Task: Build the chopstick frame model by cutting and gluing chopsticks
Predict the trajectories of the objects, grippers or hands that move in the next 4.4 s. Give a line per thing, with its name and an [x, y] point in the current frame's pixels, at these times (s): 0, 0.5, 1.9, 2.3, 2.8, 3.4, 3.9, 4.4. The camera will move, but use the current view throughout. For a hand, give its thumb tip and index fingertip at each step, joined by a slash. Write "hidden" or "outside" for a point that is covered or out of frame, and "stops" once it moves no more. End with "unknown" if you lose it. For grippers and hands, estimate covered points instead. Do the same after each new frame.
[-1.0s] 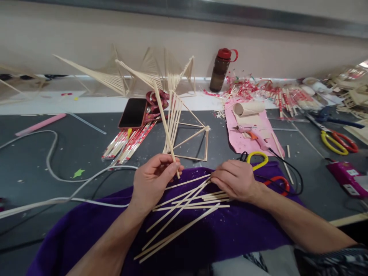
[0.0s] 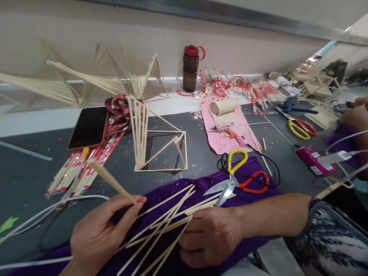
trimmed wooden chopstick: [114, 182] [130, 173] [51, 94] [66, 105] [153, 137] [183, 125] [162, 117] [163, 108]
wooden chopstick: [171, 247] [157, 250] [165, 251] stops
left hand: [137, 206]/[138, 201] [138, 195]/[139, 194] [130, 168]/[128, 165] [112, 154]/[114, 154] [154, 187]/[150, 187] [162, 193]/[167, 190] [152, 178]/[149, 178] [120, 170]/[140, 164]
right hand: [193, 259]/[187, 255] [185, 239]/[186, 233] [190, 201]/[194, 191] [194, 200]/[190, 194] [172, 187]/[159, 165] [174, 132]/[173, 137] [158, 112]/[165, 125] [148, 90]/[143, 113]

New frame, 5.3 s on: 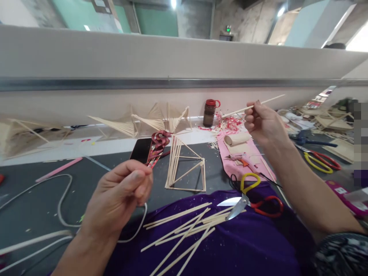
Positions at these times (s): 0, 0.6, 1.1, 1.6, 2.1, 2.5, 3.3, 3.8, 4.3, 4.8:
trimmed wooden chopstick: [253, 106] [207, 127] [186, 147] [185, 149] [183, 150] [185, 146] [181, 156] [179, 158] stops
left hand: [146, 173]/[151, 172] [165, 176]/[164, 174] [165, 178]/[167, 169] [174, 179]/[176, 180] [177, 179]/[175, 184] [169, 179]/[168, 181] [172, 180]/[175, 171] [173, 181]/[176, 174] [175, 183]/[177, 179] [176, 183]/[177, 179]
right hand: [255, 101]/[251, 106] [203, 130]/[201, 132] [185, 149]/[186, 149] [183, 149]/[184, 150] [183, 142]/[186, 145] [187, 135]/[190, 139] [181, 145]/[185, 147] stops

